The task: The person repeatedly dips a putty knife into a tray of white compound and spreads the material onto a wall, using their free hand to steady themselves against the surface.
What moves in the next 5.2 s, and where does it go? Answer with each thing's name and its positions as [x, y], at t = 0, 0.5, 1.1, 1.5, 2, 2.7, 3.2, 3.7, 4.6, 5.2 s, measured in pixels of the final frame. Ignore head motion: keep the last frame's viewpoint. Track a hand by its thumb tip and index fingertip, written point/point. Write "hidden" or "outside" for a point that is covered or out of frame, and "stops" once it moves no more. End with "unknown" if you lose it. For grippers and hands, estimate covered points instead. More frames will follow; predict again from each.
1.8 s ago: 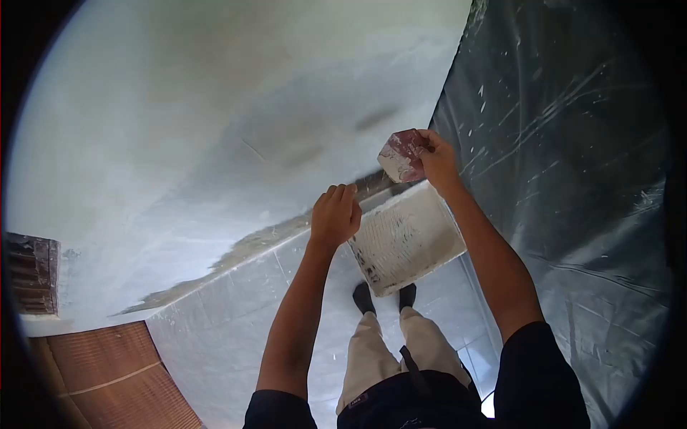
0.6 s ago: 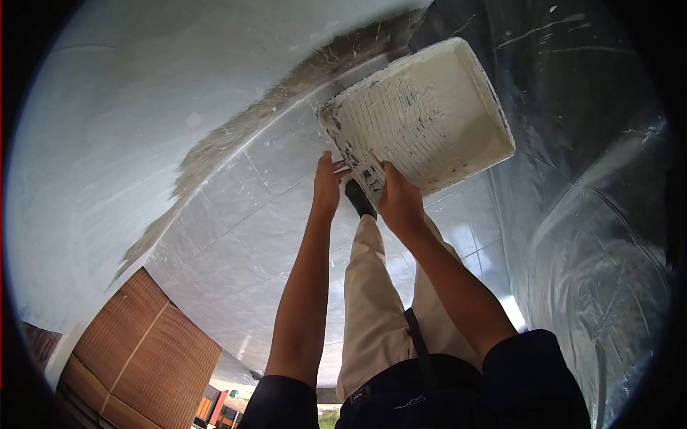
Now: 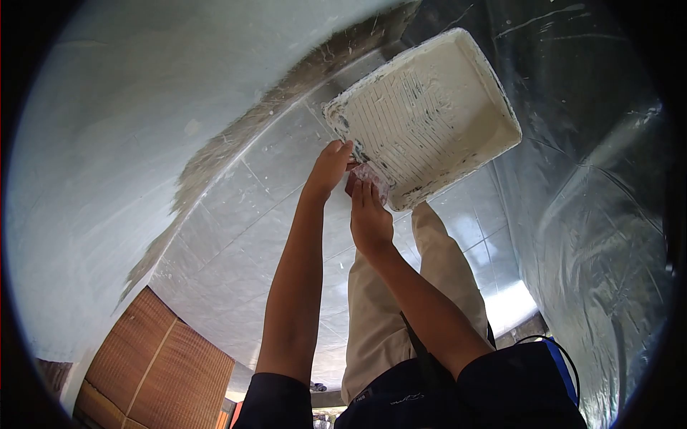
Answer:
red plastic putty knife: [367, 181] [339, 205] [378, 199] [373, 185] [341, 216] [376, 175] [371, 178] [351, 204] [395, 165] [395, 170]
left hand: [349, 138]/[351, 144] [352, 135]/[356, 144] [354, 139]/[352, 148] [357, 139]/[355, 148] [352, 134]/[354, 142] [349, 135]/[356, 143] [346, 124]/[358, 141] [347, 124]/[357, 138] [346, 148]/[354, 152] [348, 160]/[356, 163]
right hand: [358, 207]/[361, 183] [343, 227]/[344, 206] [373, 214]/[379, 206] [358, 194]/[358, 189] [331, 229]/[330, 228] [358, 185]/[360, 189] [351, 187]/[354, 190] [338, 216]/[341, 222] [410, 166]/[408, 141] [408, 170]/[409, 146]

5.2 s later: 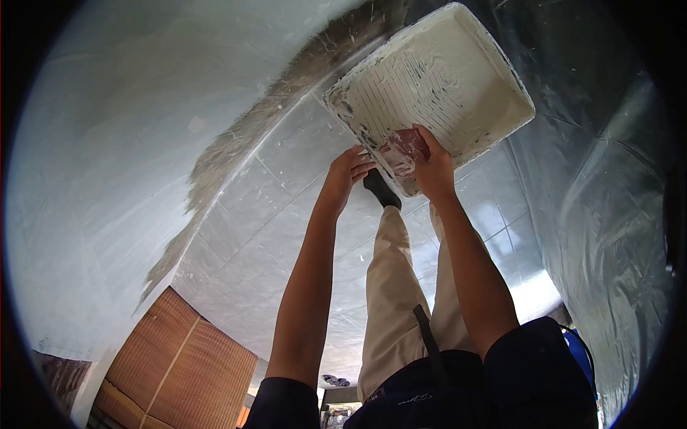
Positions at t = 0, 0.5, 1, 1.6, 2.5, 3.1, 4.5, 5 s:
red plastic putty knife: [404, 152] [403, 151] [405, 152] [416, 129] hidden hidden hidden hidden
left hand: [353, 145]/[364, 149] [351, 142]/[366, 150] [353, 138]/[368, 147] [340, 133]/[350, 137] unknown
right hand: [417, 152]/[416, 126] [414, 146]/[410, 121] [412, 147]/[409, 123] [427, 127]/[422, 104] unknown

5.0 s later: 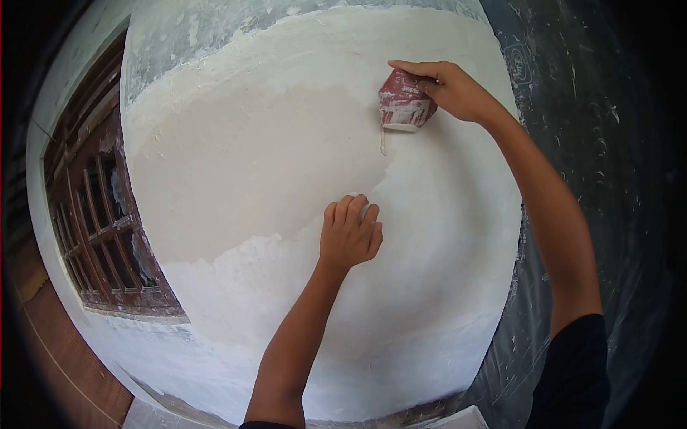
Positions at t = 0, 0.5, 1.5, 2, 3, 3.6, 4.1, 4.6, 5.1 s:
red plastic putty knife: [407, 101] [395, 112] [401, 116] [391, 112] [404, 99] [421, 93] [417, 102] [424, 111] [408, 135]
right hand: [426, 86]/[390, 65] [415, 96]/[386, 74] [415, 100]/[383, 91] [402, 93]/[371, 88] [425, 94]/[406, 65] [439, 92]/[435, 63] [437, 102]/[430, 72] [437, 114]/[428, 84] [432, 131]/[426, 102]

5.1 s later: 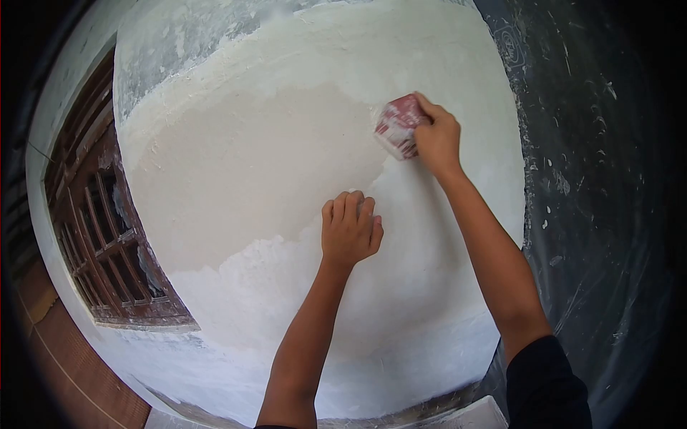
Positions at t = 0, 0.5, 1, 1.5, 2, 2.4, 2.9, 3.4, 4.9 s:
red plastic putty knife: [403, 127] [395, 133] [395, 127] [416, 100] [394, 105] [420, 96] [420, 113] [392, 127] [454, 235]
right hand: [426, 121]/[418, 92] [426, 122]/[419, 93] [429, 119]/[421, 89] [433, 103]/[433, 76] [415, 103]/[410, 77] [429, 102]/[429, 76] [435, 115]/[432, 88] [424, 117]/[420, 89] [473, 231]/[470, 217]

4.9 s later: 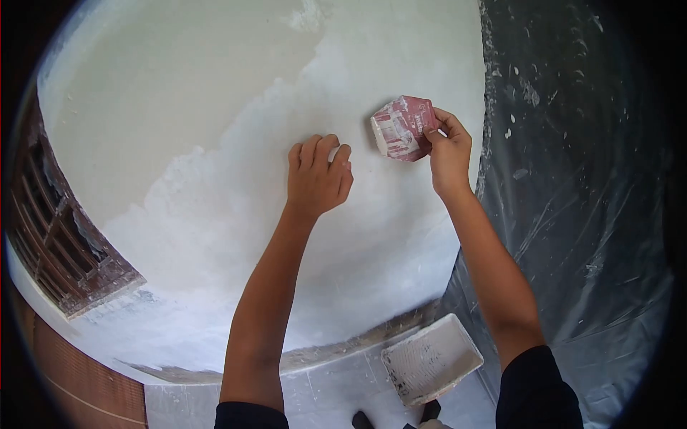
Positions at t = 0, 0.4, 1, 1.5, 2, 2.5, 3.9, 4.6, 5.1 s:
red plastic putty knife: [404, 129] [414, 255] [441, 327] [440, 332] [438, 332] [438, 333] [433, 346] [433, 340] [436, 338]
left hand: [342, 163]/[345, 148] [393, 290]/[398, 279] [399, 356]/[401, 340] [400, 372]/[388, 355] [403, 375]/[386, 360] stops
right hand: [427, 125]/[423, 111] [431, 250]/[428, 239] [449, 325]/[447, 318] [448, 334]/[447, 326] [445, 332]/[444, 324] [445, 332]/[443, 325] [437, 349]/[442, 350] [435, 343]/[440, 345] [438, 341]/[443, 341]

